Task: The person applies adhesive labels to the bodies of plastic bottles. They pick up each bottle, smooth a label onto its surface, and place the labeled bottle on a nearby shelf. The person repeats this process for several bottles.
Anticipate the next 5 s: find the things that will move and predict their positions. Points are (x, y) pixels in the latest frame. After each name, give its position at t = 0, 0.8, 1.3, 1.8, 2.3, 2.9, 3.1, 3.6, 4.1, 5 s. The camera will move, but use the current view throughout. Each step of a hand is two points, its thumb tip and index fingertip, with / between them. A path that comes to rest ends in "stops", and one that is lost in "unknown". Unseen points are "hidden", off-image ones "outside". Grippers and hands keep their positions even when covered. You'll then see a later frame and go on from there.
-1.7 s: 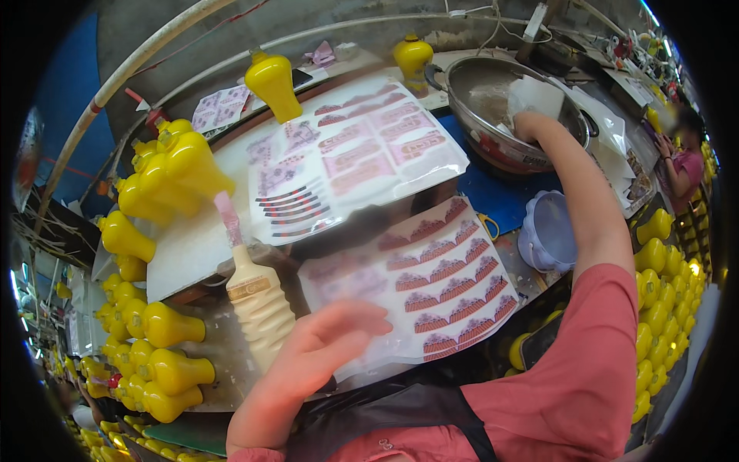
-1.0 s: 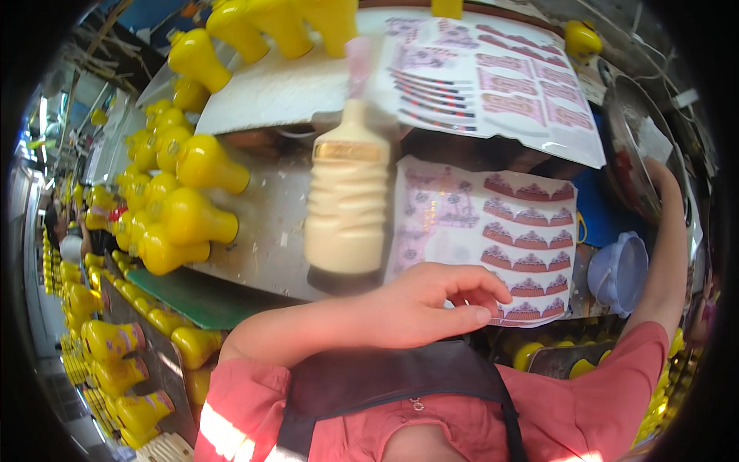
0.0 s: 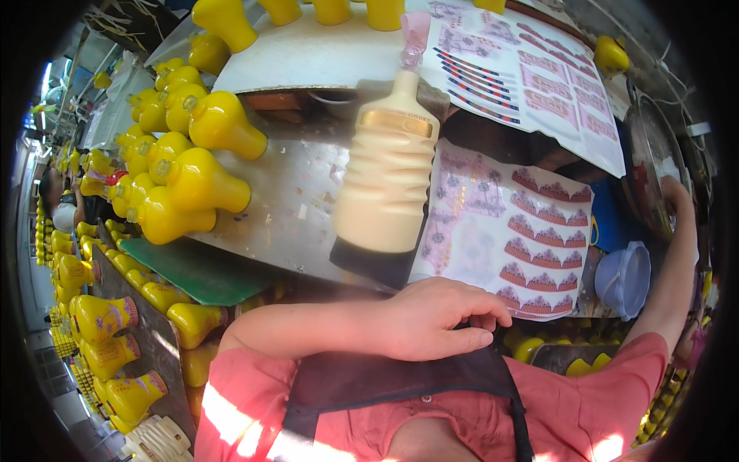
white decal sheet with gold labels: (669, 173) (684, 187) (701, 189) (682, 242) (637, 227) (554, 242) (531, 248) (521, 252) (531, 255) (538, 253)
flat brown scraper: hidden (700, 213) hidden (705, 259) (677, 289) (619, 265) hidden hidden hidden (580, 246)
left hand: (485, 339)/(499, 320) (467, 340)/(484, 322) (487, 305)/(505, 283) (604, 195)/(583, 165) (543, 160)/(554, 132) (491, 189)/(488, 193) (474, 198)/(471, 201) (449, 244)/(453, 210) (446, 245)/(451, 206) (488, 299)/(507, 279)

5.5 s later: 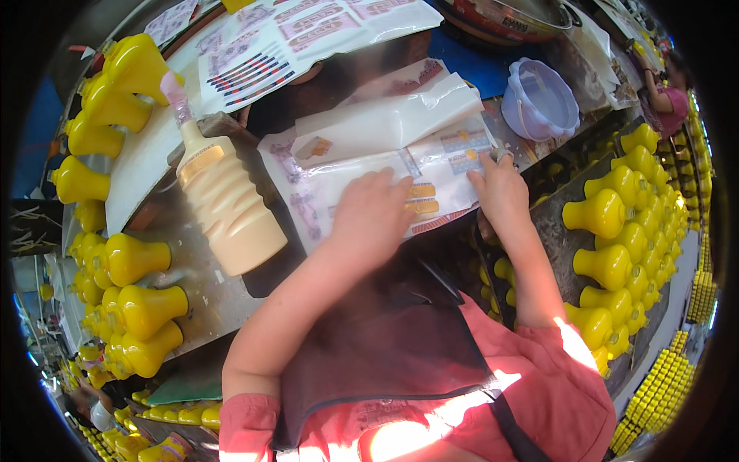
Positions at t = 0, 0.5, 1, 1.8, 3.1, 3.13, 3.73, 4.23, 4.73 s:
cream ribbed bottle with pink paper in its neck: (230, 203) (230, 203) (230, 203) (230, 203) (230, 203) (230, 203) (242, 198) stops
clear label strip with gold emblem: (469, 158) (469, 158) (475, 165) (484, 162) (495, 109) (510, 95) (553, 90) (289, 215) (260, 239)
flat brown scraper: (486, 226) (489, 226) (497, 233) (504, 228) hidden hidden hidden (386, 268) (332, 279)
left hand: (408, 214)/(406, 179) (456, 207)/(455, 168) (455, 199)/(459, 169) (473, 161)/(472, 165) (383, 198)/(374, 192) (378, 209)/(368, 202) (284, 256)/(216, 228) (281, 267)/(222, 232) (245, 242)/(225, 225)
right hand: (475, 173)/(484, 157) (477, 178)/(485, 153) (481, 185)/(488, 162) (492, 173)/(492, 172) (521, 97)/(522, 99) (534, 84)/(534, 87) (562, 84)/(570, 84) (317, 200)/(326, 200) (281, 227)/(292, 224)

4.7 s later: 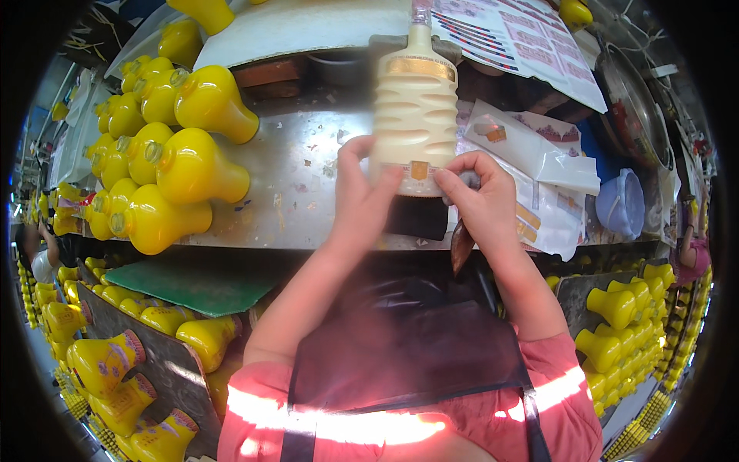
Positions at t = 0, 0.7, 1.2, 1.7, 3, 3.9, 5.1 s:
flat brown scraper: (461, 246) (451, 242) (450, 242) (450, 247) (482, 255) (454, 254) (462, 244)
left hand: (398, 165)/(370, 136) (392, 161)/(370, 137) (379, 158)/(370, 138) (389, 169)/(371, 138) (404, 204)/(373, 151) (380, 176)/(364, 146) (387, 172)/(370, 146)
right hand: (443, 174)/(448, 178) (435, 172)/(451, 141) (441, 166)/(452, 136) (434, 176)/(452, 135) (487, 176)/(475, 156) (446, 178)/(449, 150) (466, 165)/(458, 152)

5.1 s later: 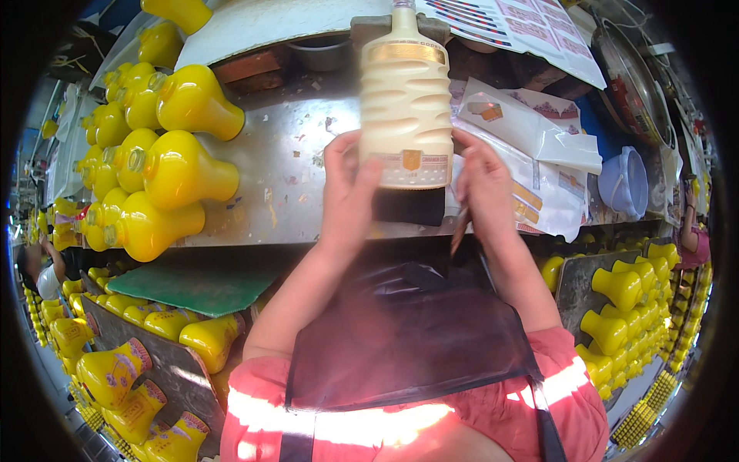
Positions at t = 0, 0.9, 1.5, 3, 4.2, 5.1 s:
clear label strip with gold emblem: (410, 162) (414, 160) (413, 159) (442, 157) (412, 161) (415, 159)
flat brown scraper: (461, 229) (452, 134) (454, 171) (433, 167) (462, 184) (468, 188)
left hand: (377, 159)/(359, 133) (395, 167)/(362, 134) (366, 148)/(359, 125) (416, 182)/(383, 132) (370, 151)/(362, 118) (396, 185)/(360, 118)
right hand: (461, 146)/(453, 133) (446, 143)/(450, 118) (451, 174)/(463, 150) (442, 211)/(429, 183) (465, 166)/(476, 161) (469, 161)/(477, 153)

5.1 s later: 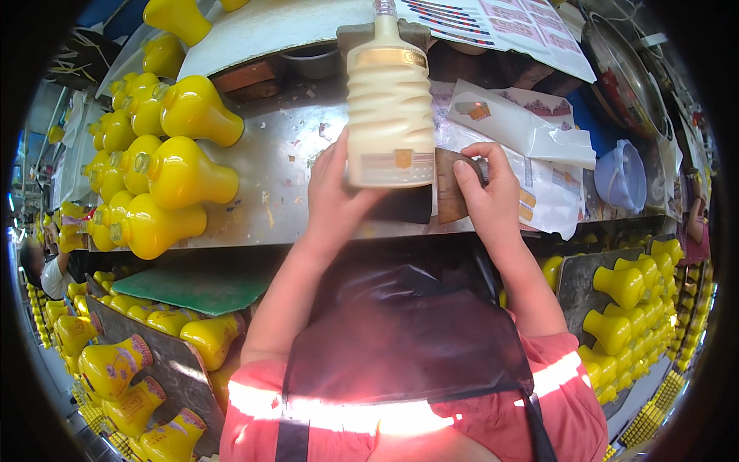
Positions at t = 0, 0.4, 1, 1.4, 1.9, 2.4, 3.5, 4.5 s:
cream ribbed bottle with pink paper in its neck: (390, 113) (399, 112) (400, 110) (390, 117) (390, 116) (394, 114) (386, 115) (374, 145)
flat brown scraper: (455, 185) (439, 187) (421, 193) (443, 186) (447, 173) (419, 165) (444, 175) (452, 137)
left hand: (386, 185)/(349, 122) (404, 182)/(373, 129) (402, 183)/(373, 133) (361, 156)/(347, 141) (356, 152)/(348, 137) (364, 153)/(358, 140) (341, 50)/(366, 53) (361, 84)/(344, 63)
right hand: (455, 159)/(463, 151) (440, 160)/(448, 152) (431, 168)/(437, 161) (448, 163)/(452, 161) (452, 149)/(456, 143) (447, 184)/(431, 165) (446, 166)/(451, 166) (457, 123)/(450, 106)

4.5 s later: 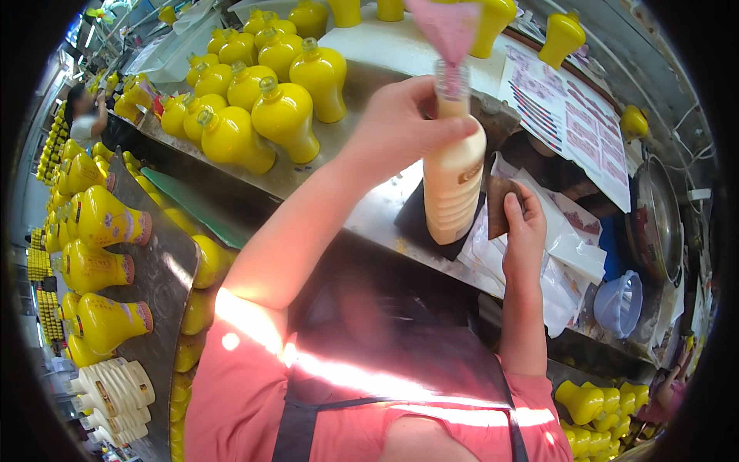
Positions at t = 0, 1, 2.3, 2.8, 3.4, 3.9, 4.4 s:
cream ribbed bottle with pink paper in its neck: (454, 173) (338, 130) (155, 228) (155, 240) (153, 247) (154, 243) (147, 250)
flat brown scraper: (500, 206) (442, 232) (247, 278) (232, 277) (234, 271) (223, 277) (252, 230)
left hand: (468, 129)/(462, 109) (288, 26)/(266, 45) (50, 206)/(55, 219) (61, 230)/(62, 242) (69, 248)/(71, 265) (80, 243)/(76, 265) (79, 377)/(74, 405)
right hand: (509, 196)/(509, 182) (420, 204)/(393, 191) (211, 256)/(212, 271) (196, 261)/(196, 271) (191, 258)/(194, 252) (175, 259)/(181, 258) (204, 223)/(208, 220)

